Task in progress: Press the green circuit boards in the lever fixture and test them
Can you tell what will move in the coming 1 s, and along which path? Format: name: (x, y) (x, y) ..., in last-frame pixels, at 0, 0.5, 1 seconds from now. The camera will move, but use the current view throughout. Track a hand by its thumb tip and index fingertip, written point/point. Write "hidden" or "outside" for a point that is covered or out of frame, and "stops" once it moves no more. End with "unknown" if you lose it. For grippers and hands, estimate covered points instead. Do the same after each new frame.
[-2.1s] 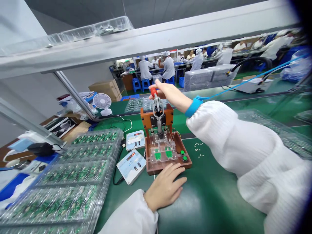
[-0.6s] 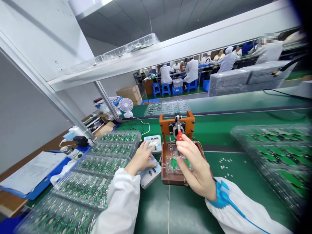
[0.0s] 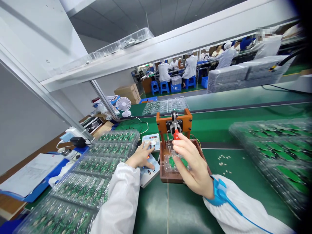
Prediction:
left hand: (156, 171)/(155, 147) (147, 172)/(150, 148) (147, 174)/(151, 147)

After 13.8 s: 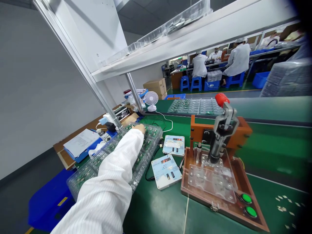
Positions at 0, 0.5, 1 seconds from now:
bunch of green circuit boards: hidden (143, 127) outside
left hand: (146, 130)/(143, 129) (144, 127)/(143, 127) outside

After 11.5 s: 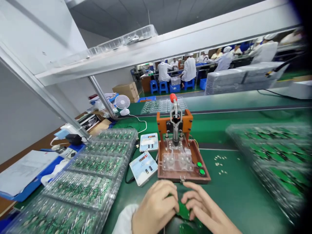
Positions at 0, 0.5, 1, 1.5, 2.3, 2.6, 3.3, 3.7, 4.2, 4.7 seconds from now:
fixture lever with red handle: (173, 98) (173, 98) (173, 98) (173, 98) (173, 98) (173, 98) (173, 98) (173, 99) (173, 132) (176, 137)
bunch of green circuit boards: (188, 221) (195, 212) stops
green circuit board: hidden (185, 194) (190, 200) (185, 163) (183, 164) stops
green circuit board: hidden hidden (173, 188) (170, 186) (169, 165) (171, 164) (170, 164) (167, 163) stops
left hand: (176, 204)/(176, 213) (169, 185)/(179, 183) (178, 193)/(179, 180) (173, 189)/(173, 183) (168, 161)/(168, 157) (169, 160)/(171, 156) (169, 160)/(170, 155) (170, 177)/(167, 183) (182, 191)/(175, 197) (184, 192)/(177, 197)
right hand: (191, 203)/(182, 186) (189, 200)/(185, 183) (192, 198)/(184, 186) (187, 158)/(186, 156) (183, 159)/(181, 156) (183, 159)/(181, 157) (192, 150)/(186, 146) (175, 92)/(172, 99) (182, 138)/(167, 120) (184, 156)/(172, 148)

